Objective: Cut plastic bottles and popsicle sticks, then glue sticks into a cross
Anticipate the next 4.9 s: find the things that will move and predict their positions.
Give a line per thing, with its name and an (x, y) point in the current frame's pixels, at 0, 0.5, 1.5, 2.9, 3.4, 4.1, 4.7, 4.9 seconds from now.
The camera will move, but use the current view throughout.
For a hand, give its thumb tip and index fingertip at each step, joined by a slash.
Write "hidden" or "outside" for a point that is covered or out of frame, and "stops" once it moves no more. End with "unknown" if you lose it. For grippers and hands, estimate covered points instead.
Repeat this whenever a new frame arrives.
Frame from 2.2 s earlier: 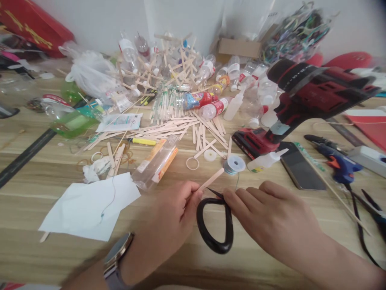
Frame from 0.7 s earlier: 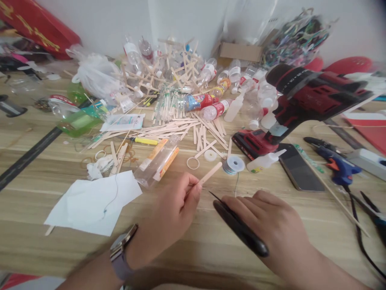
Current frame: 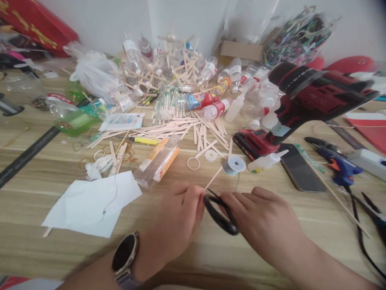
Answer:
black-handled scissors: (224, 214) (238, 214) (232, 203) (233, 229) (238, 209) (221, 209) (219, 211) (218, 211)
wooden popsicle stick: (210, 183) (205, 175) (209, 185) (208, 183) (204, 177) (206, 182) stops
left hand: (199, 196)/(205, 201) (192, 185)/(197, 188) (200, 191)/(201, 205) (200, 195)/(202, 199) (195, 180)/(201, 177) (197, 182)/(195, 195) (200, 186)/(197, 198) (201, 189)/(197, 200)
right hand: (234, 195)/(226, 208) (221, 213)/(223, 235) (222, 200)/(218, 198) (207, 197)/(213, 222) (220, 202)/(229, 224) (233, 189)/(229, 198) (236, 190)/(229, 198) (235, 191)/(231, 201)

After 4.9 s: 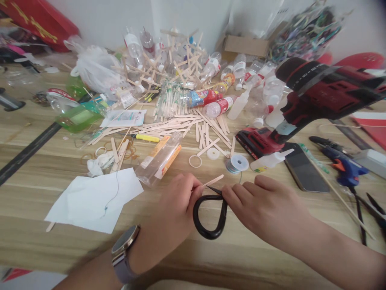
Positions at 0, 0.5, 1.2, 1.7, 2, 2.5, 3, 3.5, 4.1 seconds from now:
black-handled scissors: (221, 209) (231, 210) (241, 197) (226, 190) (222, 189) (230, 223) (240, 230) (239, 258) (239, 258)
wooden popsicle stick: (209, 183) (208, 181) (208, 178) (205, 184) (204, 185) (206, 178) (207, 171) (208, 195) (201, 185)
left hand: (204, 187)/(199, 198) (199, 188)/(202, 197) (202, 177)/(206, 187) (200, 179)/(197, 194) (201, 181)/(198, 195) (198, 185)/(200, 196) (196, 172)/(196, 186) (205, 191)/(204, 202) (186, 168)/(190, 170)
right hand: (238, 190)/(233, 199) (211, 195)/(223, 222) (223, 193)/(232, 204) (222, 193)/(226, 193) (218, 186)/(231, 198) (208, 192)/(218, 217) (219, 207)/(237, 223) (216, 190)/(209, 188) (213, 188)/(207, 195)

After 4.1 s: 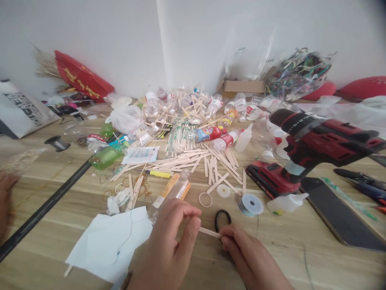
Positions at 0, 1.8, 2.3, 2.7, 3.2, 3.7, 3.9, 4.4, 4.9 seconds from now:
wooden popsicle stick: (210, 233) hidden hidden hidden outside (284, 287) outside (276, 289) hidden
thin bamboo skewer: hidden hidden hidden hidden (217, 289) (265, 208) (252, 218) (253, 217) (256, 218)

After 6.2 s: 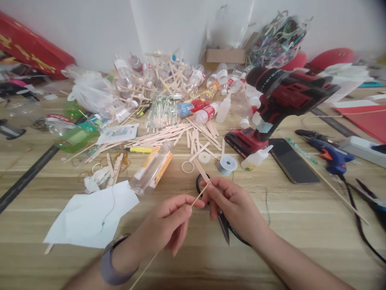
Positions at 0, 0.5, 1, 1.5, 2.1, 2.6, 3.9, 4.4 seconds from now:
wooden popsicle stick: (205, 176) (204, 178) (203, 180) (203, 181) (195, 187) (196, 192) (193, 193) (192, 195)
thin bamboo skewer: (172, 235) (173, 232) (172, 231) (177, 229) (172, 240) (191, 209) (163, 241) (193, 207)
left hand: (194, 203)/(203, 207) (191, 203)/(202, 210) (193, 199)/(199, 217) (193, 207)/(198, 223) (196, 199)/(196, 214) (195, 208)/(193, 226) (195, 204)/(192, 222) (192, 208)/(189, 227)
right hand: (203, 183)/(200, 189) (203, 184)/(202, 196) (208, 188)/(201, 190) (208, 191)/(200, 190) (204, 198)/(195, 192) (206, 208)/(198, 196) (208, 210)/(192, 193) (206, 213)/(192, 199)

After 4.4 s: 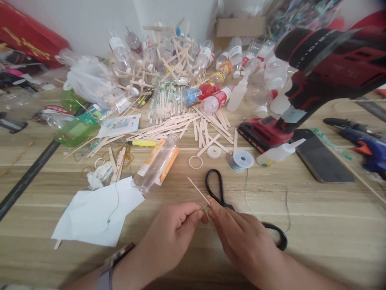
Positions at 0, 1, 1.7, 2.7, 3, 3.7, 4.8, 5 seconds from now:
wooden popsicle stick: (203, 196) (202, 211) (200, 206) (210, 207) (214, 212) (213, 220) (211, 226) (209, 224)
thin bamboo skewer: (204, 209) (165, 264) hidden (169, 253) (171, 253) (167, 262) (199, 231) (198, 230)
left hand: (203, 211)/(200, 232) (210, 213)/(199, 231) (206, 210)/(198, 229) (207, 205)/(201, 219) (208, 207)/(204, 228) (211, 214)/(200, 230) (213, 222)/(201, 239) (212, 223)/(201, 240)
right hand: (220, 218)/(203, 201) (211, 212)/(202, 214) (204, 211)/(204, 222) (211, 201)/(194, 194) (215, 209)/(201, 199) (213, 222)/(200, 201) (214, 233)/(200, 216) (212, 233)/(201, 217)

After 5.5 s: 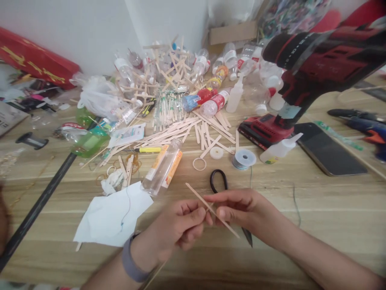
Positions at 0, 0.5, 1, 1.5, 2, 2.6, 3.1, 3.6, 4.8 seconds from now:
wooden popsicle stick: (212, 210) (214, 214) (214, 215) (213, 216) (208, 203) (204, 178) (206, 166) hidden (189, 174)
thin bamboo skewer: (172, 255) (173, 254) (172, 255) (171, 256) (175, 246) (176, 215) hidden hidden (140, 220)
left hand: (211, 208)/(206, 224) (213, 212)/(209, 219) (213, 213)/(214, 221) (212, 216)/(209, 225) (207, 205)/(205, 213) (197, 191)/(202, 195) (195, 186)/(204, 171) unknown
right hand: (213, 214)/(200, 202) (210, 207)/(203, 206) (208, 204)/(203, 207) (209, 210)/(203, 212) (210, 207)/(204, 204) (202, 167)/(214, 180) (188, 126)/(188, 120) (187, 128)/(184, 122) (205, 183)/(210, 185)

